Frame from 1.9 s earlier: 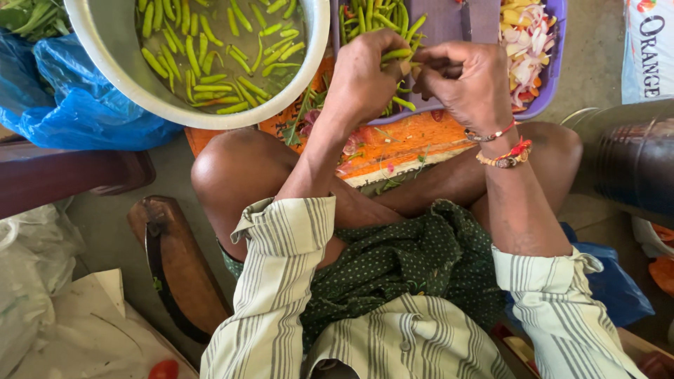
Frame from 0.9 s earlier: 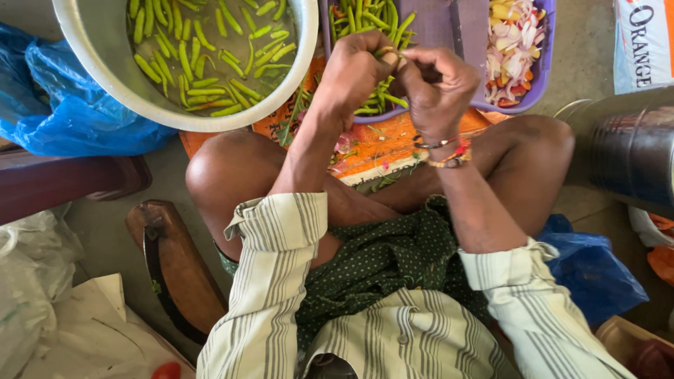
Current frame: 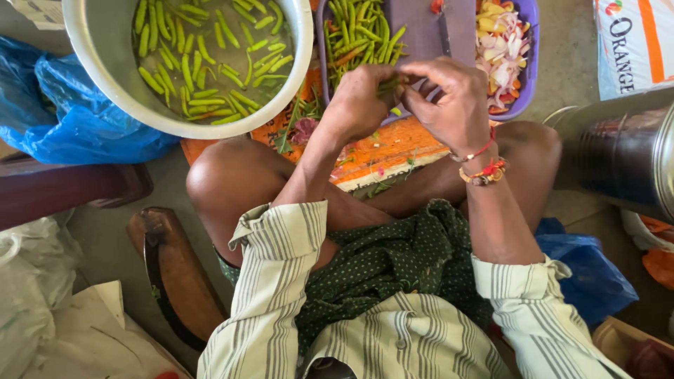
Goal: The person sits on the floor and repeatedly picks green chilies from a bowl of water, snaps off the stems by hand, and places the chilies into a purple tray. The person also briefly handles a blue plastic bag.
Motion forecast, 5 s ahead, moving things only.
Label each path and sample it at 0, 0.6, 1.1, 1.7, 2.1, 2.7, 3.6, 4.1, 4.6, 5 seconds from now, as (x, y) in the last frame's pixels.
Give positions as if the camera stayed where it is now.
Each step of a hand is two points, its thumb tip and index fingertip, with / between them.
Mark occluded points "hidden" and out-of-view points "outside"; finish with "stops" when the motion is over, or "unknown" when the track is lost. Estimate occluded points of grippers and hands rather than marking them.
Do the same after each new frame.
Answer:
green chili: hidden hidden hidden hidden hidden (401, 62) (398, 85) (413, 98) (419, 94) (501, 64)
left hand: (403, 91)/(403, 75) (395, 85)/(398, 83) (390, 90)/(389, 84) (309, 42)/(316, 21) (289, 31)/(290, 13) (382, 67)/(384, 57) (394, 99)/(388, 99) (390, 73)/(394, 74) (393, 81)/(395, 63) (372, 103)/(375, 97)
right hand: (411, 88)/(410, 69) (407, 89)/(408, 85) (405, 84)/(406, 82) (388, 128)/(384, 127) (379, 81)/(386, 72) (412, 67)/(410, 62) (414, 101)/(414, 102) (417, 78)/(402, 84) (444, 64)/(422, 70) (617, 36)/(573, 36)

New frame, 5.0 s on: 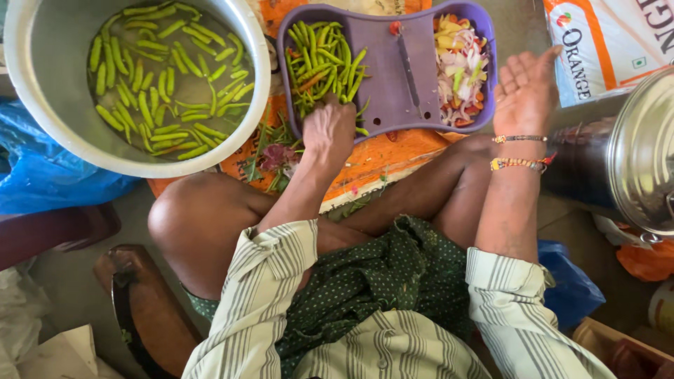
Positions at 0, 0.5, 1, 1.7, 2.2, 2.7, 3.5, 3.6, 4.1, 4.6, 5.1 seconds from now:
green chili: (458, 80) (442, 82) stops
green chili: hidden hidden (358, 94) (356, 126) hidden hidden hidden hidden hidden hidden hidden
left hand: (337, 126)/(340, 120) (339, 105)/(337, 106) (348, 96)/(345, 84) (348, 126)/(343, 119) (199, 56)/(193, 39) (280, 59)/(281, 57) (349, 105)/(347, 108) (349, 97)/(348, 102) (323, 106)/(321, 112) (316, 123)/(316, 127) (348, 111)/(339, 105)
right hand: (555, 51)/(518, 51) (413, 92)/(410, 86) (369, 95)/(365, 87) (356, 126)/(358, 125) (300, 79)/(289, 59) (372, 121)/(360, 110) (360, 110)/(367, 113) (363, 102)/(365, 105) (485, 63)/(446, 61) (499, 66)/(469, 64) (352, 112)/(351, 94)

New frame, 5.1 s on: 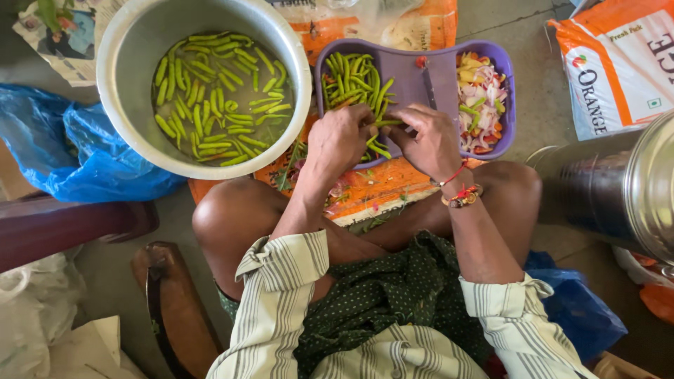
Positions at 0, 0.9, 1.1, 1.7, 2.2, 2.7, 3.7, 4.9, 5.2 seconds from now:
long curved green chili: hidden hidden hidden hidden hidden hidden (397, 94) (361, 90) (365, 87)
left hand: (380, 128)/(371, 123) (381, 129)/(379, 122) (373, 132)/(378, 116) (376, 124)/(374, 128) (330, 84)/(340, 84) (268, 55)/(257, 46) (375, 111)/(373, 101) (355, 95)/(364, 92) (359, 94)/(364, 86)
right hand: (384, 130)/(384, 113) (405, 127)/(401, 120) (411, 126)/(403, 120) (390, 128)/(391, 126) (364, 89)/(357, 86) (371, 79)/(380, 70) (403, 108)/(407, 90) (417, 107)/(407, 101) (438, 103)/(423, 93)

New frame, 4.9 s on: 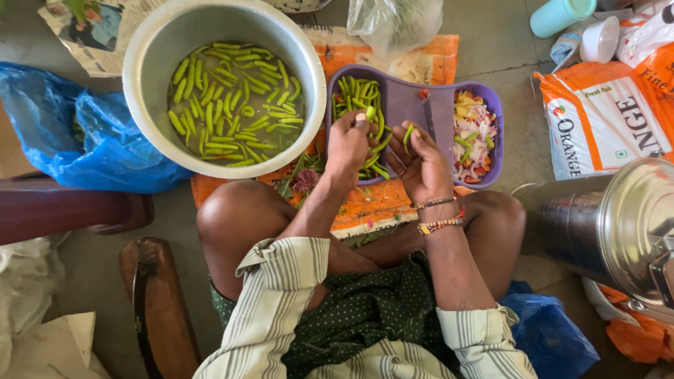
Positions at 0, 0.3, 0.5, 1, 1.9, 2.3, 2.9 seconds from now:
long curved green chili: (370, 114) (374, 111) (381, 126) (392, 139) (394, 182) (398, 167) (409, 162)
left hand: (364, 117)/(371, 115) (368, 116)/(372, 110) (395, 131)/(386, 130) (402, 149)/(400, 142) (392, 195)/(386, 196) (401, 195)/(398, 179) (404, 170)/(399, 155)
right hand: (419, 134)/(410, 128) (440, 132)/(426, 122) (435, 136)/(431, 130) (413, 139)/(413, 136) (430, 144)/(425, 140) (430, 149)/(423, 143) (420, 157)/(422, 150)

